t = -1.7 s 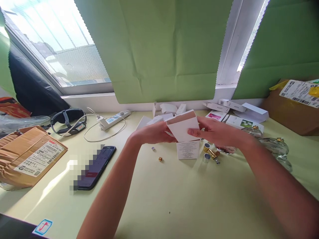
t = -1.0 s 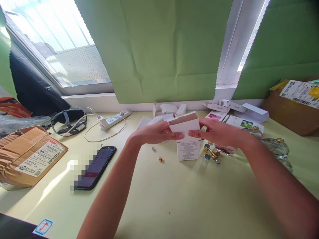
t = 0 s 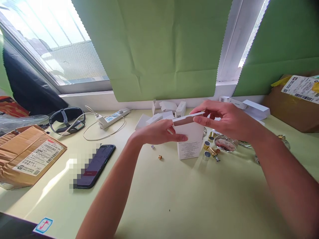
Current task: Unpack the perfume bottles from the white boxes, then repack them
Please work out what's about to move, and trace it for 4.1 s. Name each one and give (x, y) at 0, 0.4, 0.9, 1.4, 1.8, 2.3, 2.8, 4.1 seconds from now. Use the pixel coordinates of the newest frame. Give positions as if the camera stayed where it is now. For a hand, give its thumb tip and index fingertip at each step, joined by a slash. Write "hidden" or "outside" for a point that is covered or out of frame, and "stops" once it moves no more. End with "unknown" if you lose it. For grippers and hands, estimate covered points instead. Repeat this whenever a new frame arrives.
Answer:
white cardboard box liner: (189, 127) (191, 128) (190, 135) (189, 137) (189, 137) (189, 131) (188, 136) hidden
left hand: (189, 140)/(183, 135) (189, 130)/(184, 134) (191, 139)/(194, 133) (190, 143)/(192, 138) (190, 144)/(191, 138) (192, 137)/(190, 130) (191, 143)/(185, 136) (189, 144)/(186, 134)
right hand: (197, 120)/(191, 118) (197, 128)/(196, 126) (194, 133)/(193, 137) (193, 134)/(198, 139) (193, 135)/(199, 140) (192, 123)/(192, 129) (188, 128)/(192, 136) (191, 140)/(190, 136)

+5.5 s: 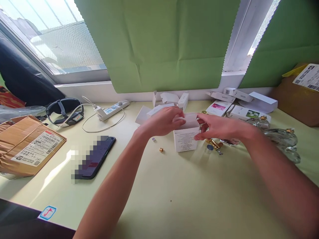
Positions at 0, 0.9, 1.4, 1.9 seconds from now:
white printed perfume box: (186, 136) (188, 135) (185, 134) (191, 150)
left hand: (185, 121)/(183, 123) (192, 115)/(181, 125) (192, 121)/(186, 125) unknown
right hand: (197, 140)/(194, 127) (199, 137)/(188, 115) (196, 141)/(185, 123) (206, 156)/(184, 138)

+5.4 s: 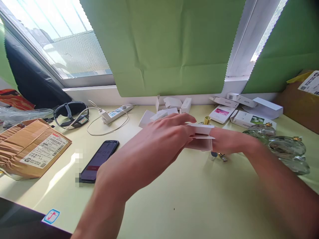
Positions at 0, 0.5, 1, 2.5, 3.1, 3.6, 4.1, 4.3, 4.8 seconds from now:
white printed perfume box: (200, 138) (201, 136) (192, 139) (185, 140) (185, 141) (185, 140) (185, 141) (186, 141) (188, 148)
glass perfume bottle with tall gold cap: (205, 123) (205, 123) (205, 123) (205, 127) (205, 127) (205, 127) (206, 126) (210, 115) (192, 129)
left hand: (183, 138)/(196, 139) (181, 136)/(196, 138) (181, 138)/(195, 138) (175, 132)/(194, 131) (177, 133)/(193, 132) (175, 134)/(193, 132) (178, 135)/(194, 131) (181, 137)/(193, 130) (182, 141)/(189, 134)

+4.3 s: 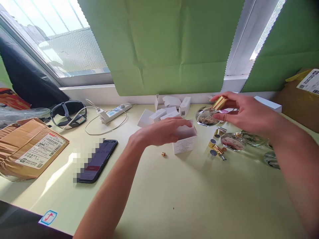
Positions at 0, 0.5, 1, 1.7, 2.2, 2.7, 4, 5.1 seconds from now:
white printed perfume box: (185, 140) (187, 147) (191, 146) (191, 146) (192, 147) (192, 147) (194, 144) (195, 144)
glass perfume bottle with tall gold cap: (209, 114) (190, 128) (188, 130) (192, 133) (194, 138) hidden (193, 139) (195, 138)
left hand: (180, 137)/(192, 130) (180, 140)/(187, 134) (181, 144)/(188, 134) (191, 144)/(185, 137) (189, 141)/(187, 138) (188, 142)/(189, 140) (186, 142)/(197, 130) (188, 139)/(197, 127)
right hand: (211, 117)/(209, 103) (196, 130)/(190, 120) (194, 131)/(188, 123) (196, 136)/(185, 129) (199, 138)/(193, 143) unknown

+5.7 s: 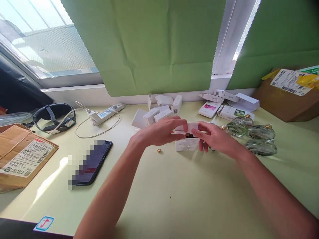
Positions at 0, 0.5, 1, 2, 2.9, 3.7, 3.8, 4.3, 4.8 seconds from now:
right hand: (193, 131)/(189, 134) (194, 136)/(183, 127) (202, 139)/(189, 126) (198, 136)/(186, 126) (198, 136)/(185, 125) (199, 137)/(185, 126) (199, 137)/(186, 126) (198, 139)/(185, 129) (196, 136)/(186, 129)

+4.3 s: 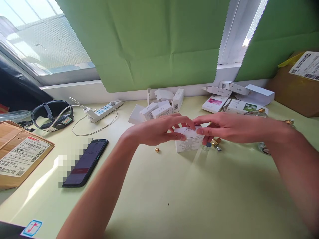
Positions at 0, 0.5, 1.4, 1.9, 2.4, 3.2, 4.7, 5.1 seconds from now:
left hand: (185, 137)/(195, 131) (185, 135)/(193, 129) (188, 135)/(192, 129) (186, 136)/(191, 132) (189, 135)/(188, 135) (185, 139)/(192, 135) (180, 135)/(189, 132) (181, 135)/(189, 132)
right hand: (202, 138)/(186, 127) (198, 135)/(187, 127) (196, 131)/(191, 135) (196, 135)/(193, 138) (196, 137)/(193, 140) (196, 135)/(191, 137) (192, 133)/(183, 132) (192, 132)/(184, 131)

